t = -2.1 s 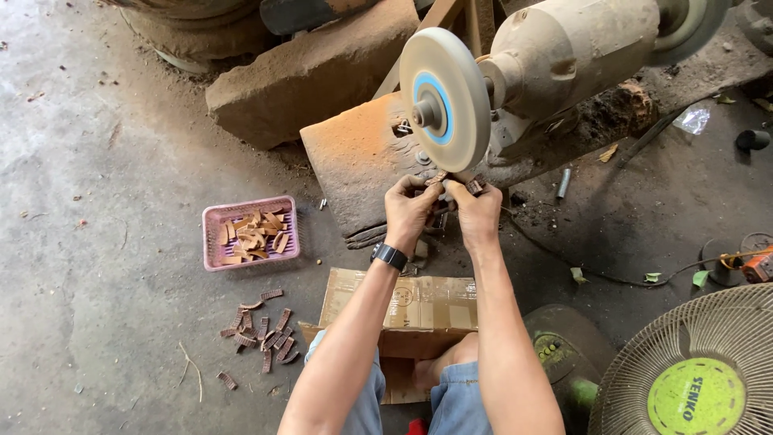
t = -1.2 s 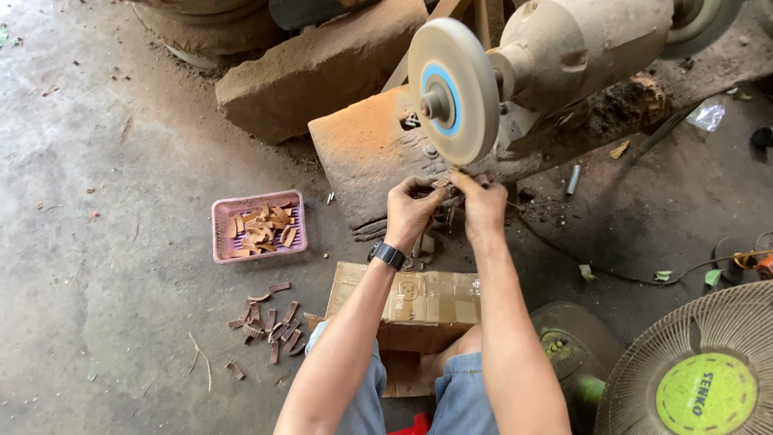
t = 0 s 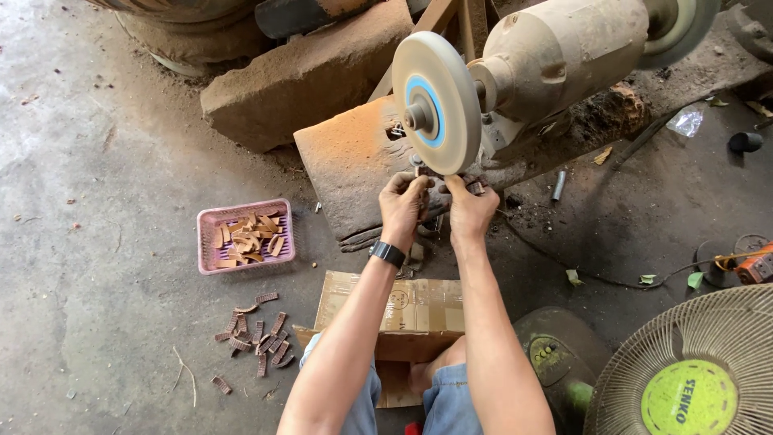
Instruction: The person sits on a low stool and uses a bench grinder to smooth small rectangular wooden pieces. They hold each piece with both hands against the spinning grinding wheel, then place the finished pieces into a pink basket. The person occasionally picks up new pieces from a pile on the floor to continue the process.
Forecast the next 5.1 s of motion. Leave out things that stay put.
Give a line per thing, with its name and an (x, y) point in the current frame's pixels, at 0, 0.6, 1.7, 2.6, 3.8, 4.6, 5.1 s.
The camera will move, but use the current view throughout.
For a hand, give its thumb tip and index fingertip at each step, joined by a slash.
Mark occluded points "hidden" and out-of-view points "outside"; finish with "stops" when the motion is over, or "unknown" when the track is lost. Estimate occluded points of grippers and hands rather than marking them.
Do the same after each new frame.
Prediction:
left hand: (425, 176)/(424, 180) (414, 184)/(409, 187) (432, 179)/(427, 183) (427, 187)/(419, 189) (417, 177)/(414, 180) (433, 185)/(424, 189) (428, 189)/(421, 191)
right hand: (450, 173)/(453, 167) (434, 175)/(448, 163) (443, 183)/(443, 170) (437, 183)/(438, 172) (434, 173)/(439, 162) (441, 181)/(442, 170) (433, 179)/(437, 171)

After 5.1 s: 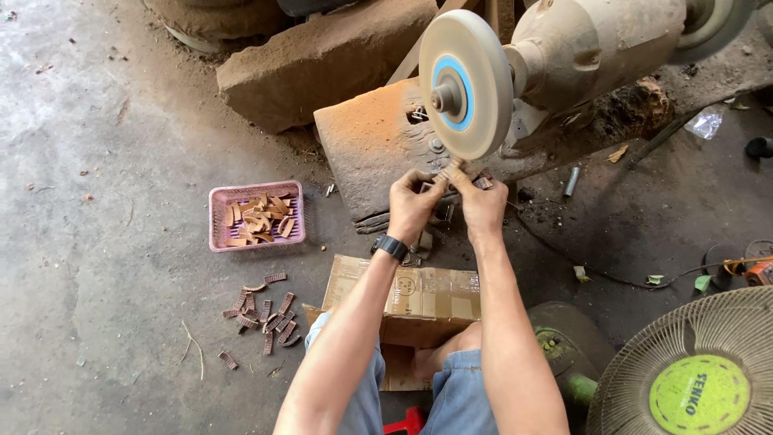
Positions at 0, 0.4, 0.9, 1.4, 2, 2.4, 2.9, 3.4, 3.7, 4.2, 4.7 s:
small ridged wooden piece: (448, 170) (455, 195) hidden hidden hidden hidden hidden hidden hidden hidden hidden
bunch of dark wooden pieces: (481, 184) (476, 198) (471, 202) (498, 184) (488, 183) (503, 187) (475, 186) (494, 179) (494, 181) (482, 186) (484, 183)
left hand: (446, 181)/(438, 183) (444, 174)/(449, 207) (449, 178)/(439, 207) (441, 176)/(441, 178) (442, 170)/(441, 168) (458, 172)/(457, 172) (435, 181)/(426, 175) (456, 175)/(450, 179) (456, 174)/(449, 178) (450, 182)/(442, 185) (456, 188)/(445, 184)
right hand: (452, 171)/(456, 162) (451, 208)/(449, 202) (450, 215)/(446, 205) (474, 179)/(478, 172) (463, 165)/(468, 160) (479, 162)/(486, 156) (456, 179)/(462, 166) (471, 180)/(474, 164) (469, 179)/(472, 166) (466, 180)/(470, 166) (462, 173)/(466, 161)

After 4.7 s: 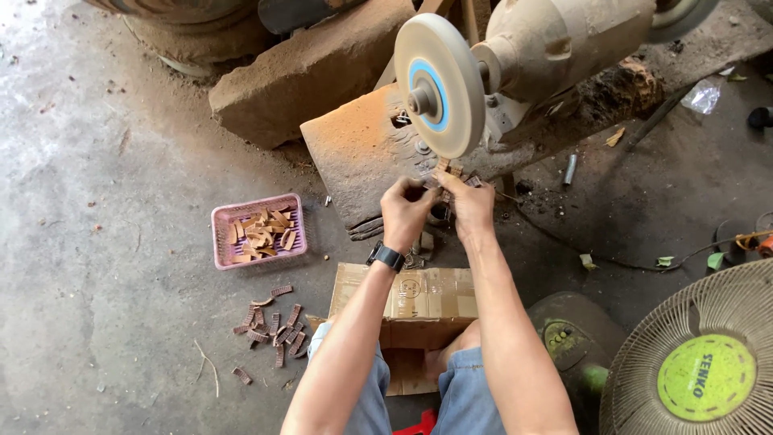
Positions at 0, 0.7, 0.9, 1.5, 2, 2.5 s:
small ridged wooden piece: (432, 181) (442, 169) (443, 174) (430, 172) (429, 171) (422, 169)
bunch of dark wooden pieces: (464, 182) (480, 181) (477, 178) (464, 178) (458, 182) (442, 189)
left hand: (437, 190)/(427, 187) (435, 174)/(434, 174) (434, 172)/(431, 174) (430, 176)/(424, 175) (428, 176)/(422, 181) (419, 181)/(413, 184)
right hand: (441, 174)/(444, 162) (460, 173)/(464, 164) (457, 169)/(461, 160) (445, 175)/(449, 160) (441, 180)/(443, 166) (435, 181)/(434, 169)

